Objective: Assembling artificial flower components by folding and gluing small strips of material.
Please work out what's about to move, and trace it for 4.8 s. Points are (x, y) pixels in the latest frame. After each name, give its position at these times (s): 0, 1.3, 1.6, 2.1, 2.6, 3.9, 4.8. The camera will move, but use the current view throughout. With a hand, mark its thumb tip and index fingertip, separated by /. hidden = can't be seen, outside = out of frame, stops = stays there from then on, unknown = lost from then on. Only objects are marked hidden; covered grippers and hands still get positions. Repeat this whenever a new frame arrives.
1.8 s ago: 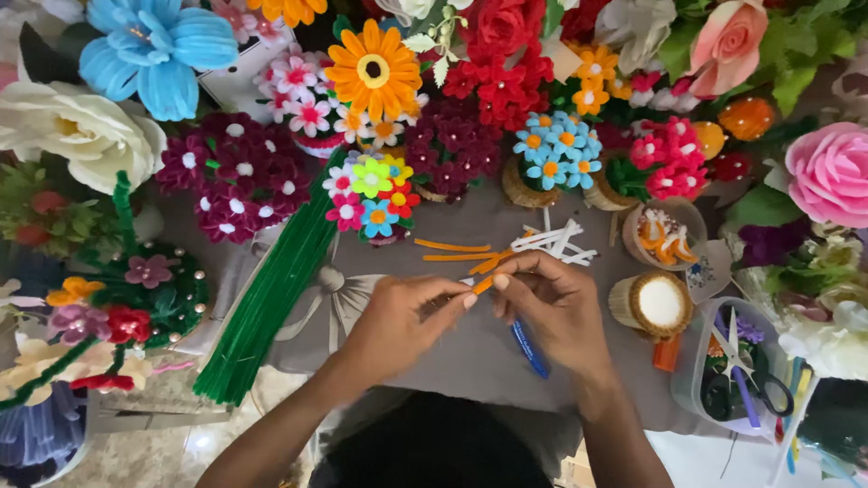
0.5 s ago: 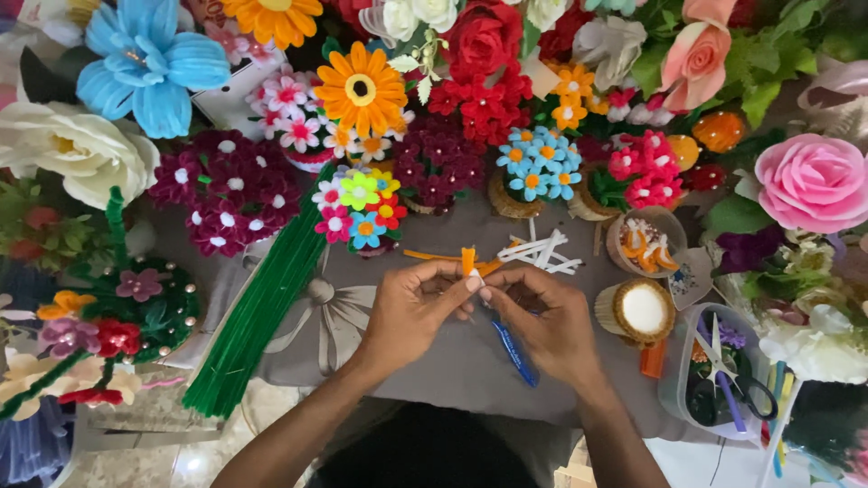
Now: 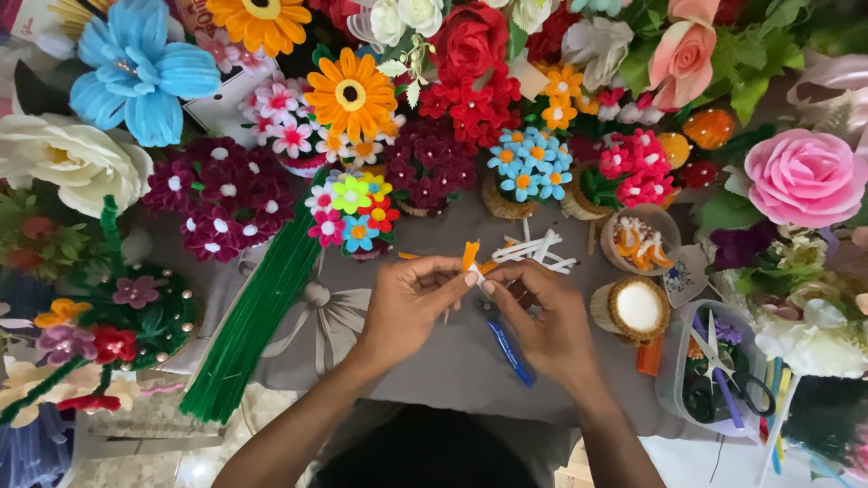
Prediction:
orange and white pipe cleaner piece: (472, 264) (487, 271) (488, 274) (479, 277) (470, 267) (488, 263) (475, 260)
left hand: (472, 278)/(472, 269) (485, 299)/(480, 279) (485, 303)/(477, 280) (475, 278)/(477, 263) (475, 265)/(472, 260) (476, 257)/(478, 255) (483, 256)/(482, 257)
right hand: (487, 284)/(484, 279) (505, 277)/(500, 278) (506, 282)/(500, 280) (494, 287)/(486, 282) (485, 293)/(477, 269) (504, 277)/(501, 275) (493, 290)/(490, 283)

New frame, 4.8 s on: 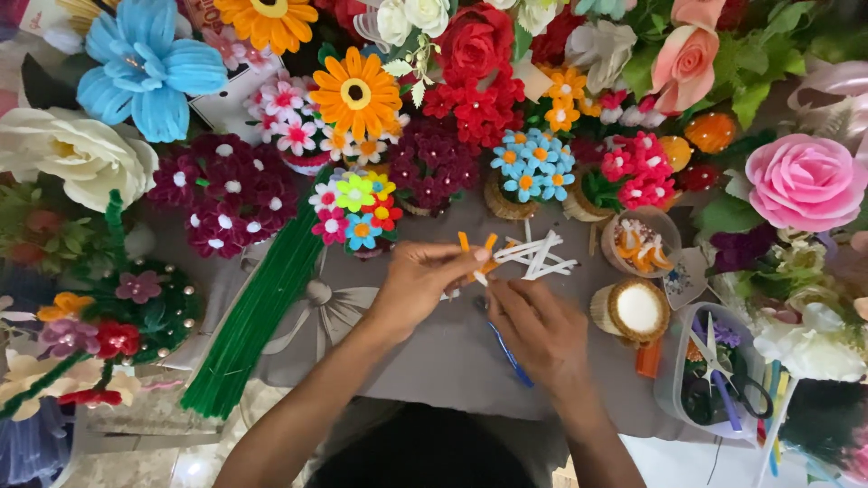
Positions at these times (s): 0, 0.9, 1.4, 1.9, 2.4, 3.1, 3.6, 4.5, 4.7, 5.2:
orange and white pipe cleaner piece: (477, 260) (456, 260) (420, 283) (464, 286) (463, 290) (474, 295) (476, 294) (485, 263) (482, 263) (492, 272)
short white pipe cleaner strip: hidden hidden hidden (473, 285) (483, 288) (504, 267) (504, 266) (481, 292) (479, 292) hidden
left hand: (485, 256)/(484, 257) (471, 259)/(472, 268) (426, 294)/(425, 301) (470, 289)/(473, 294) (470, 302)/(469, 309) (477, 306)/(478, 314) (475, 306)/(478, 318) (488, 270)/(487, 256) (486, 266)/(486, 254) (495, 289)/(494, 278)
right hand: (495, 290)/(492, 283) (474, 295)/(473, 286) (451, 309)/(454, 305) (473, 304)/(475, 302) (494, 302)/(495, 303) (513, 285)/(514, 285) (516, 282)/(515, 283) (485, 293)/(482, 291) (506, 278)/(506, 270) (492, 255)/(490, 270)

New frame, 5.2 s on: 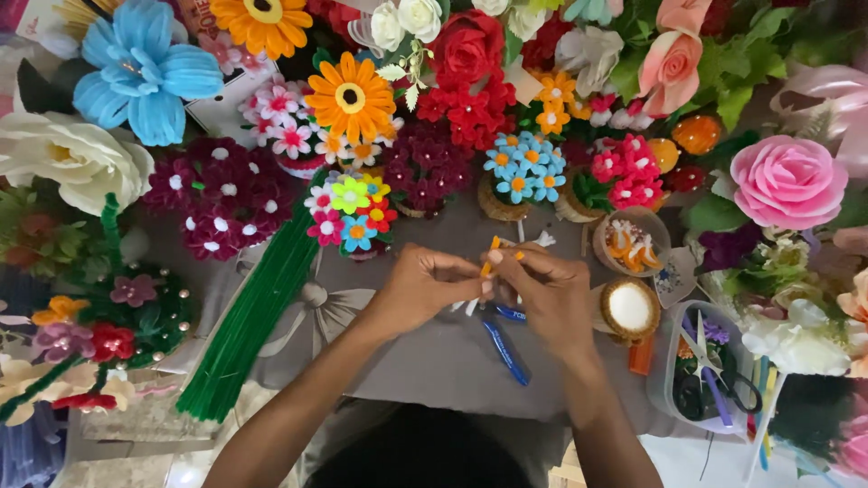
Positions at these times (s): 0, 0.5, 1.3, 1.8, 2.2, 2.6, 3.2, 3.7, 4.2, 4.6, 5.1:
orange and white pipe cleaner piece: (487, 271) (486, 267) (494, 263) (495, 264) (492, 271) (492, 272) (483, 291) (470, 290) (473, 289) (481, 278) (479, 292)
left hand: (490, 288)/(488, 277) (493, 277)/(490, 271) (490, 283)/(497, 268) (483, 279)/(490, 268) (490, 288)/(500, 272) (487, 282)/(495, 272) (474, 297)/(477, 296) (475, 292)/(477, 296) (473, 290)/(474, 284) (473, 284)/(476, 284) (471, 289)/(475, 294)
right hand: (487, 254)/(484, 269) (492, 251)/(487, 266) (504, 245)/(497, 260) (513, 250)/(506, 265) (499, 267)/(499, 268) (499, 267)/(497, 268) (491, 295)/(479, 283) (495, 303)/(478, 285) (484, 292)/(477, 281) (487, 281)/(506, 286) (491, 293)/(473, 281)

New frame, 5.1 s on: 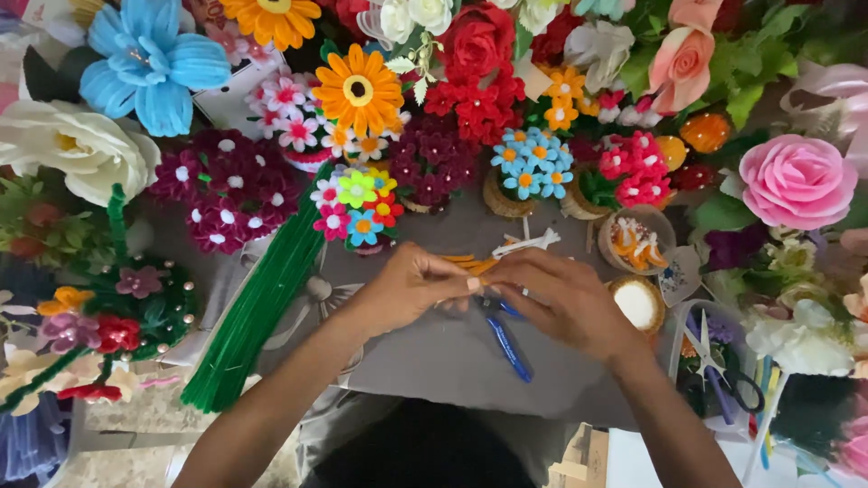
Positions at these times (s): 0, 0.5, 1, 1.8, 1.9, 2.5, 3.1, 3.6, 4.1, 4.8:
orange and white pipe cleaner piece: (484, 289) (483, 298) (496, 289) (490, 271) (488, 269) (484, 253) stops
left hand: (476, 286)/(480, 291) (479, 302)/(483, 305) (479, 295)/(481, 312) (484, 292)/(488, 291) (487, 275)/(492, 271) (491, 264)/(488, 246) (488, 263)/(483, 253) (491, 262)/(483, 248) (490, 273)/(483, 252) (489, 261)/(484, 246)
right hand: (496, 290)/(479, 278) (494, 306)/(489, 299) (499, 298)/(510, 294) (499, 270)/(495, 267) (501, 272)/(499, 268) (487, 280)/(485, 278) (490, 277)/(489, 272) (491, 278)/(481, 269) (487, 281)/(486, 275) (489, 273)/(493, 268)

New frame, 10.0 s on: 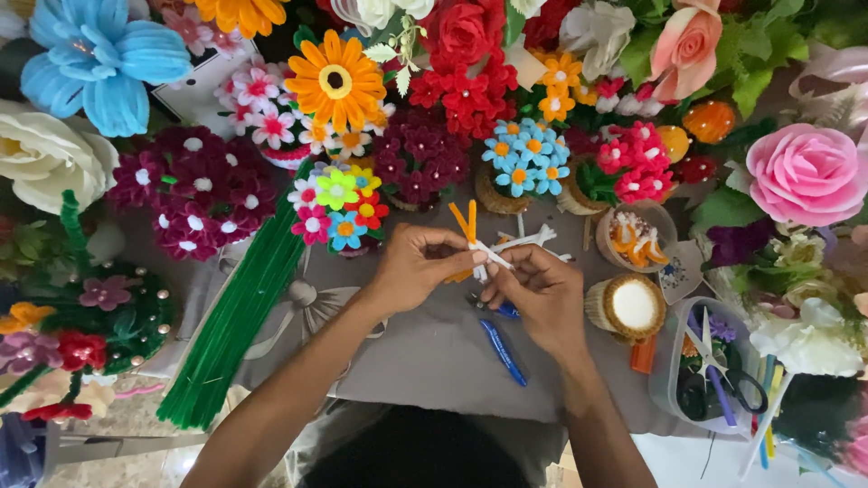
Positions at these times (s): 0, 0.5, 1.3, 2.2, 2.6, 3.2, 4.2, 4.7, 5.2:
orange and white pipe cleaner piece: (473, 244) (474, 245) (478, 241) (485, 257) (485, 254) (485, 251) (489, 262) (488, 261) (477, 271)
left hand: (485, 254)/(477, 259) (481, 256)/(477, 256) (488, 247)/(485, 235) (485, 266)/(486, 257) (481, 263)/(485, 252) (482, 260)/(487, 250) (488, 269)/(495, 266) (494, 280)/(493, 283) (488, 281)/(489, 279)
right hand: (490, 268)/(490, 264) (486, 269)/(476, 265) (473, 274)/(467, 273) (505, 266)/(508, 258) (500, 272)/(497, 261) (502, 270)/(509, 255) (505, 265)/(505, 253) (496, 270)/(493, 266) (499, 280)/(485, 267)

